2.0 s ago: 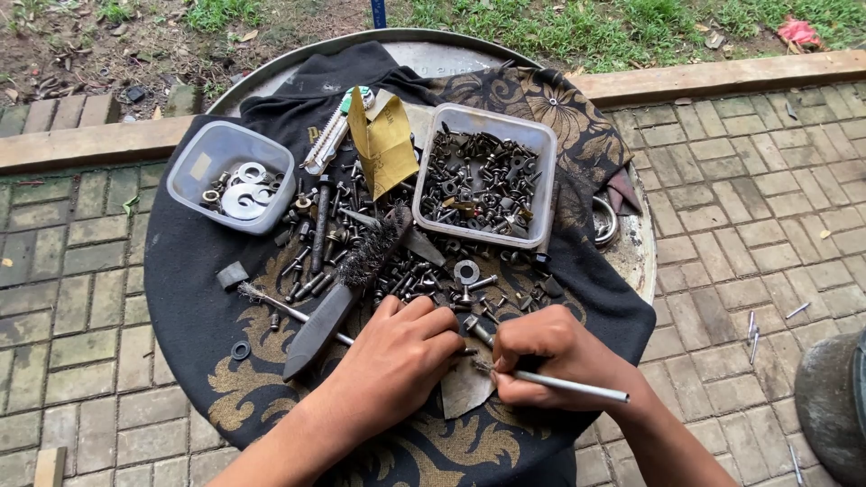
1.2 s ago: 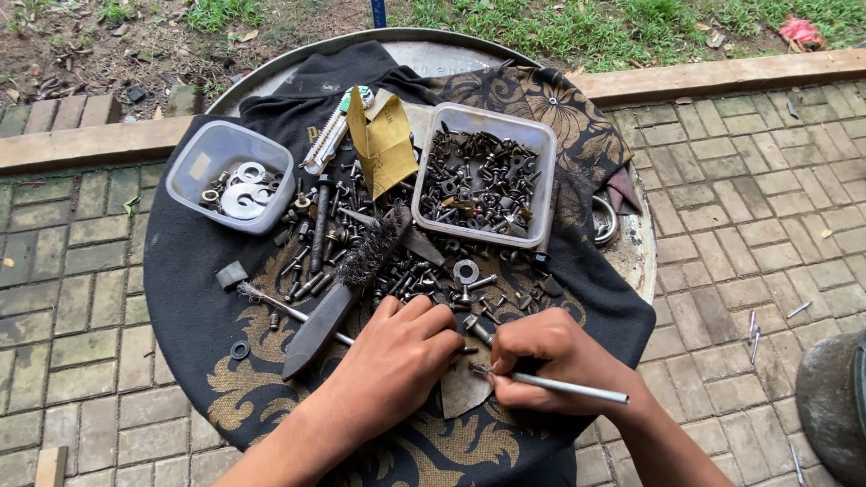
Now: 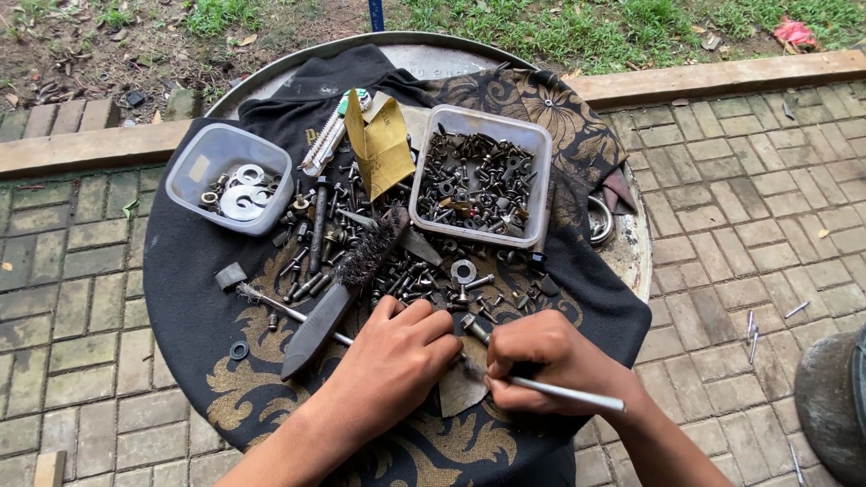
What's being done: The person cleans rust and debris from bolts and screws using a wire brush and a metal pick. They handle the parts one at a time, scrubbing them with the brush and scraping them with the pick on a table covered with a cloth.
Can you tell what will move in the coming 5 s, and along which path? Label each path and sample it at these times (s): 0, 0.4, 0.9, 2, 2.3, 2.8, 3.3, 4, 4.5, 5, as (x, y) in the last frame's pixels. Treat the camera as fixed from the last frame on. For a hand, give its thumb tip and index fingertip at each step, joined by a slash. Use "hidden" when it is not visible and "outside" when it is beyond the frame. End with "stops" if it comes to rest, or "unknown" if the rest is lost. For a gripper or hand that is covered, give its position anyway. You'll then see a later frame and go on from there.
thin metal pick with wire bristle tip: (547, 388) (545, 389) (550, 383) (537, 357) (537, 362) (537, 362) (537, 355) (533, 368) (546, 372) (541, 366)
small dark bolt: (463, 356) (466, 356) (464, 353) (456, 338) (457, 330) (454, 335) (453, 340) (454, 349) (458, 352) (457, 345)
left hand: (451, 353)/(438, 360) (453, 350)/(439, 359) (449, 349)/(434, 360) (452, 337)/(433, 344) (454, 339)/(429, 347) (445, 334)/(428, 346) (446, 345)/(425, 345) (442, 348)/(427, 357) stops
right hand: (483, 375)/(505, 379) (484, 378)/(506, 381) (484, 375)/(506, 375) (475, 365)/(486, 359) (485, 354)/(494, 353) (479, 358)/(495, 356) (477, 358)/(490, 348) (491, 361)/(520, 363) (498, 373)/(524, 370) (496, 363)/(521, 362)

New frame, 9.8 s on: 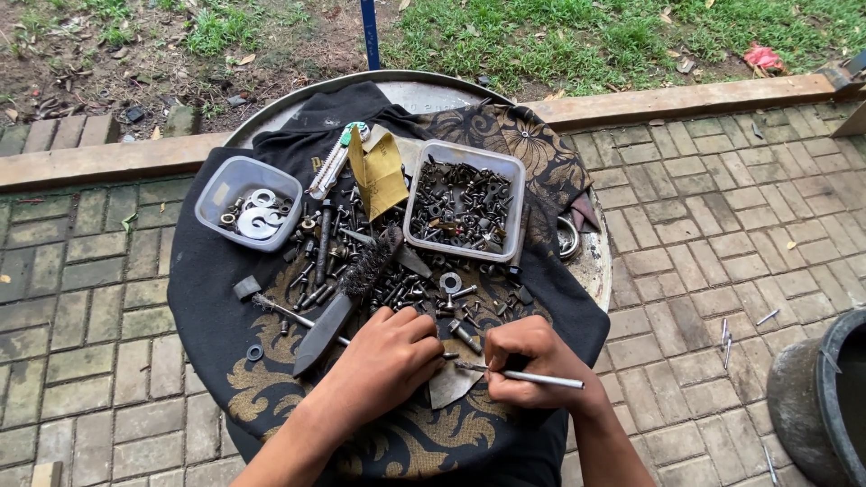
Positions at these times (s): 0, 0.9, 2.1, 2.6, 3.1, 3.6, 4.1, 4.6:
thin metal pick with wire bristle tip: (520, 375) (513, 370) (513, 370) (510, 371) (508, 373) (512, 375) (498, 361) (506, 352)
right hand: (489, 372)/(508, 372) (480, 369)/(503, 369) (469, 367)/(498, 370) (466, 365)/(496, 371) (460, 371)/(491, 372) (465, 368)/(496, 374) (457, 360)/(482, 361) (461, 354)/(485, 358)

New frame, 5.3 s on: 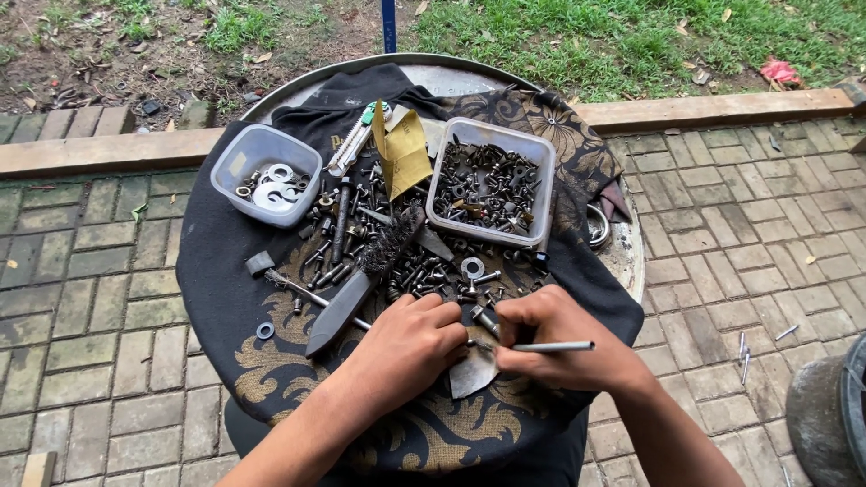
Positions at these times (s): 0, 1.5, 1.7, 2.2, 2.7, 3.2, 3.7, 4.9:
thin metal pick with wire bristle tip: (536, 348) (541, 377) (540, 383) (547, 387) (541, 407) (543, 402) (545, 401) (536, 386)
right hand: (500, 354)/(523, 352) (493, 353)/(505, 363) (496, 357)/(508, 371) (498, 359)/(522, 371) (500, 380)/(529, 391) (500, 377)/(533, 389) (499, 377)/(531, 385) (491, 360)/(518, 370)

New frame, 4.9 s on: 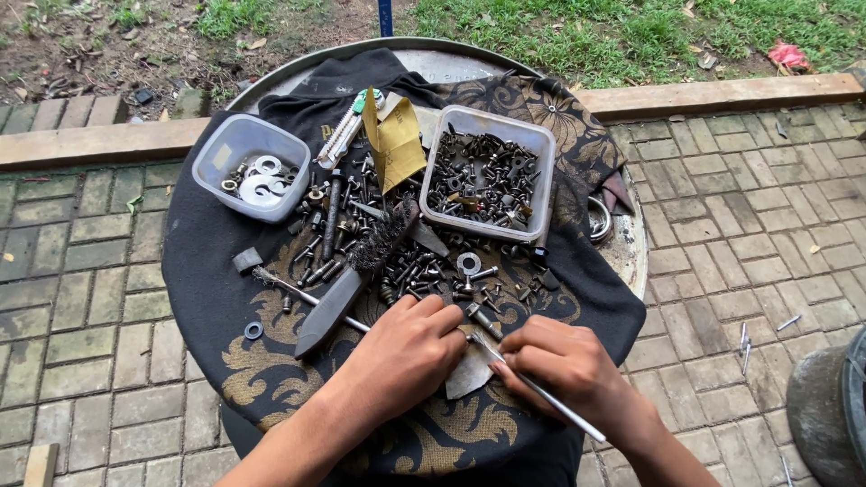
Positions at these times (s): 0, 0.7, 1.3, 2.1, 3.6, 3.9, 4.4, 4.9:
thin metal pick with wire bristle tip: (539, 390) (547, 380) (543, 387) (538, 406) (548, 403) (543, 406) (538, 402) (544, 414)
right hand: (491, 362)/(520, 372) (496, 366)/(510, 363) (493, 365)/(516, 371) (495, 377)/(523, 387) (505, 380)/(514, 378) (499, 383)/(518, 388) (491, 372)/(518, 382) (503, 387)/(524, 393)

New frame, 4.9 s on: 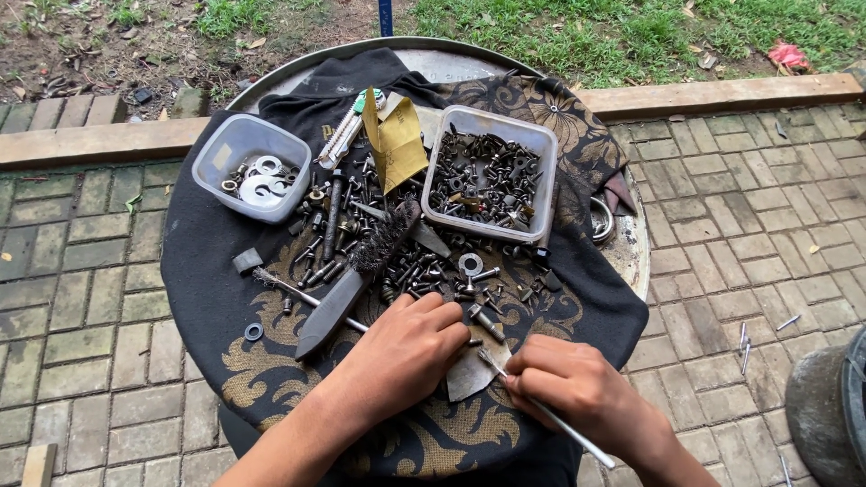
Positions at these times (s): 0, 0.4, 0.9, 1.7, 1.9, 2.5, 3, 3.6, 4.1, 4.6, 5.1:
thin metal pick with wire bristle tip: (547, 411) (540, 402) (544, 404) (540, 398) (539, 403) (546, 413) (561, 352) (545, 384) (544, 384) (544, 383) (542, 398)
right hand: (506, 384)/(526, 391) (502, 377)/(522, 384) (503, 377)/(525, 387) (501, 372)/(513, 374) (502, 378)/(522, 385) (502, 385)/(527, 396) (507, 353)/(516, 347) (497, 364)/(515, 367) (496, 363)/(512, 366) (497, 362)/(513, 365) (499, 375)/(524, 381)

